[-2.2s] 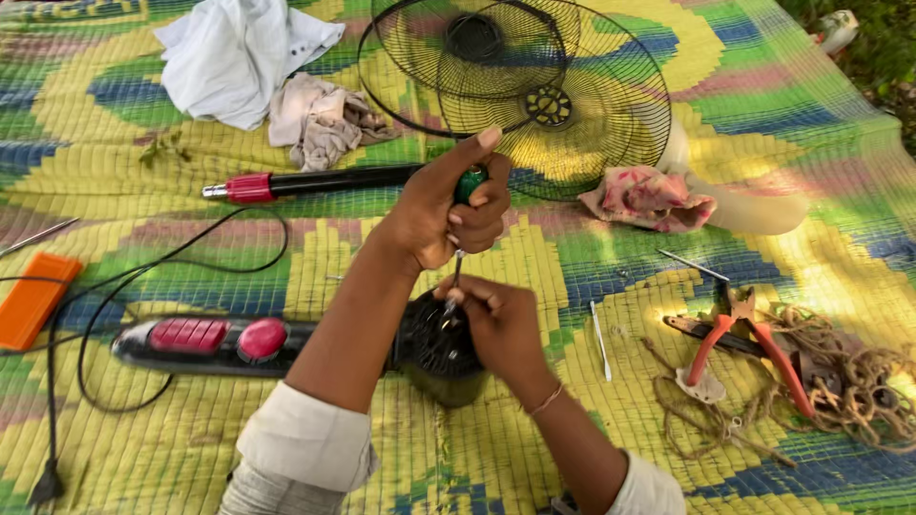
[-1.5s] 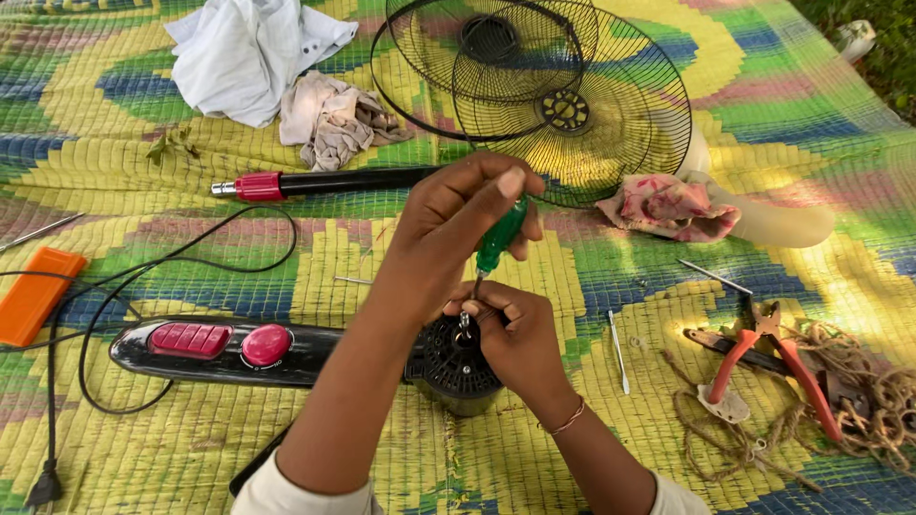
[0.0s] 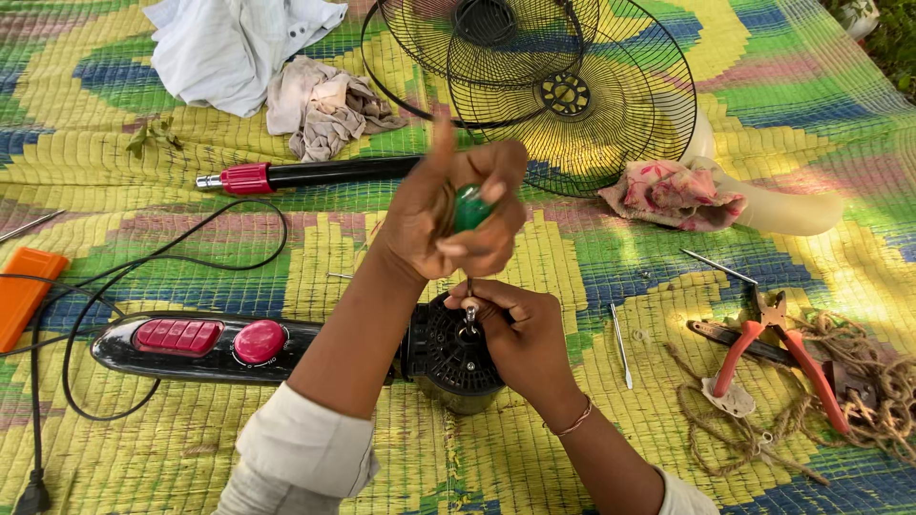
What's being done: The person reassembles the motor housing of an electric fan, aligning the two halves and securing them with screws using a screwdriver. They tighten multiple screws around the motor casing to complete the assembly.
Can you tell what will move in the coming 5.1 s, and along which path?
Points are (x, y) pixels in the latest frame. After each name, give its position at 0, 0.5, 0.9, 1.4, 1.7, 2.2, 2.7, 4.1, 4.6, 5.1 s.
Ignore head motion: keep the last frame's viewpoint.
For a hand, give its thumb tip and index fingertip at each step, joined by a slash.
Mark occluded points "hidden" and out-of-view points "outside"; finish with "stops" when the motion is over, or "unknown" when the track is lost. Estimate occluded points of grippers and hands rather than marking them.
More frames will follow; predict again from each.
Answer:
green-handled screwdriver: (469, 229) (485, 239) (483, 235) (500, 203) (525, 203) (521, 265) (526, 263) (501, 289) stops
black fan motor housing with control column: (398, 351) (410, 353) (331, 349) (344, 351) (342, 352) (360, 358) (318, 386) (303, 375) (302, 370) (326, 382)
left hand: (442, 131)/(480, 200) (471, 174)/(503, 161) (465, 159)/(499, 203) (479, 154)/(511, 181) (516, 152)/(527, 208) (410, 234)/(458, 195) outside/(442, 314) (450, 424)/(400, 315) (433, 406)/(393, 300) (406, 418)/(396, 317)
right hand: (472, 301)/(455, 290) (475, 296)/(464, 285) (475, 297)/(467, 278) (478, 290)/(466, 280) (477, 298)/(466, 287) (475, 305)/(477, 309) (541, 282)/(535, 259) (454, 447)/(472, 255) (496, 398)/(502, 243) (670, 272)/(671, 262)

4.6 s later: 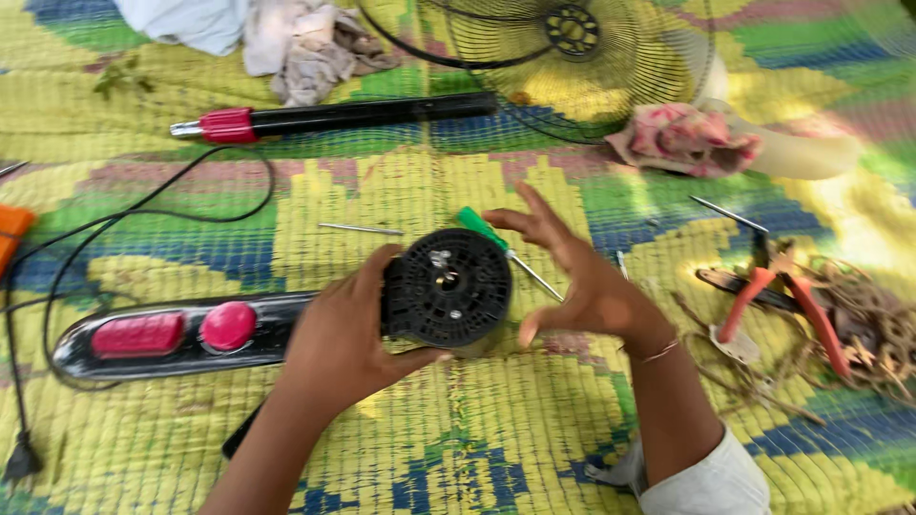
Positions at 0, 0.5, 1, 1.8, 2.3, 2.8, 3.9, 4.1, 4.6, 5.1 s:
black fan motor housing with control column: (303, 323) (329, 335) (329, 316) stops
small silver screw: (651, 223) hidden hidden (513, 290) (537, 273) (508, 292) stops
left hand: (443, 357)/(397, 248) (413, 369)/(399, 266) (434, 355)/(422, 242) (503, 364)/(458, 239) (501, 362)/(464, 254) (501, 361)/(467, 256) (503, 360)/(471, 263) (502, 362)/(470, 264) (501, 360)/(470, 264) (494, 356)/(466, 259)
right hand: (513, 350)/(519, 183) (685, 218)/(686, 207) (681, 203)/(681, 199) (523, 299)/(516, 287) (533, 277)/(529, 273) (523, 289)/(517, 281) (525, 298)/(511, 283) (525, 300)/(510, 280) (531, 301)/(523, 291) (508, 302)/(510, 288)

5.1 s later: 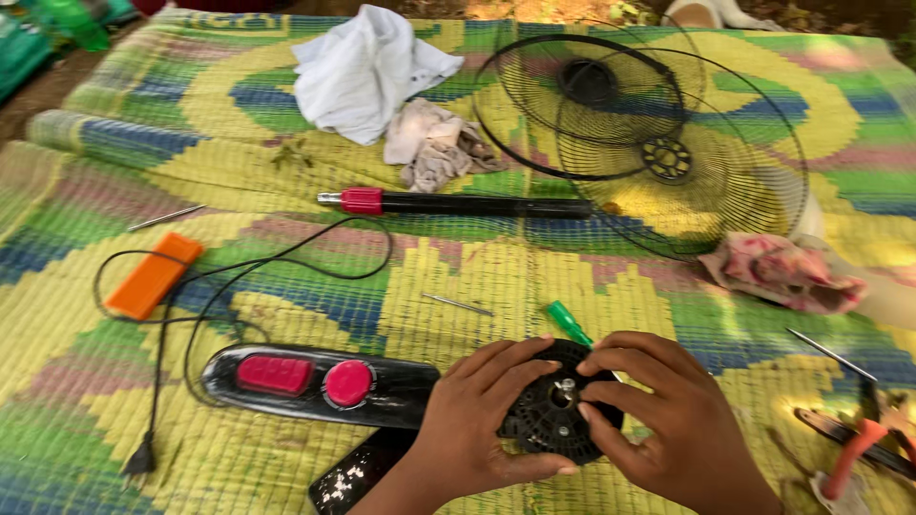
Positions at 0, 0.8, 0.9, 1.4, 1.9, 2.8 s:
left hand: (574, 467)/(552, 363) (565, 469)/(491, 307) (565, 470)/(491, 310) (563, 471)/(499, 311) (565, 475)/(507, 317) (563, 465)/(529, 368)
right hand: (590, 414)/(594, 400) (546, 386)/(547, 381) (540, 394)/(547, 390) (536, 399)/(535, 386) (534, 397)/(535, 374) (649, 368)/(656, 354)

